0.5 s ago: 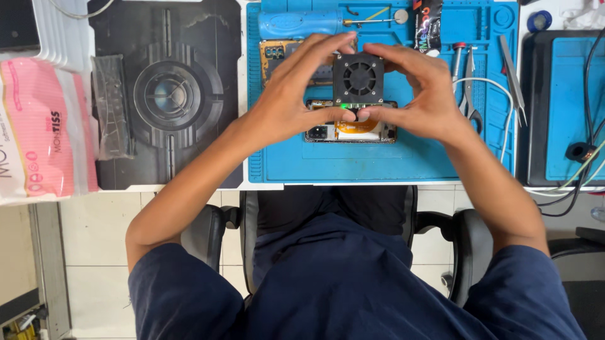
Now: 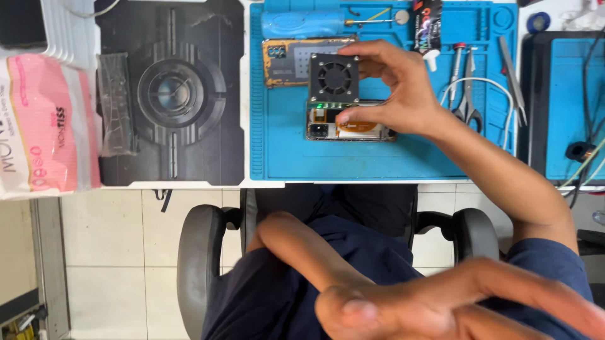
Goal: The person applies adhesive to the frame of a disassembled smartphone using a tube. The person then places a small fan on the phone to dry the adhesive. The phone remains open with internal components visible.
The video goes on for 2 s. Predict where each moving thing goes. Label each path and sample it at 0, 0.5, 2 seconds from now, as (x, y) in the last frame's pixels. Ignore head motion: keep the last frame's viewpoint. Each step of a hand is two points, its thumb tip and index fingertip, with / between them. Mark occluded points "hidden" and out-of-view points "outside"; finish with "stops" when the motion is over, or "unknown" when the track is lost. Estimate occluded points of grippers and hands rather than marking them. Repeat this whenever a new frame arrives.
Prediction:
left hand: (349, 284)/(533, 299) (369, 315)/(546, 331) (304, 152)/(292, 81)
right hand: (343, 120)/(343, 53) (348, 117)/(356, 47) (347, 113)/(353, 47)

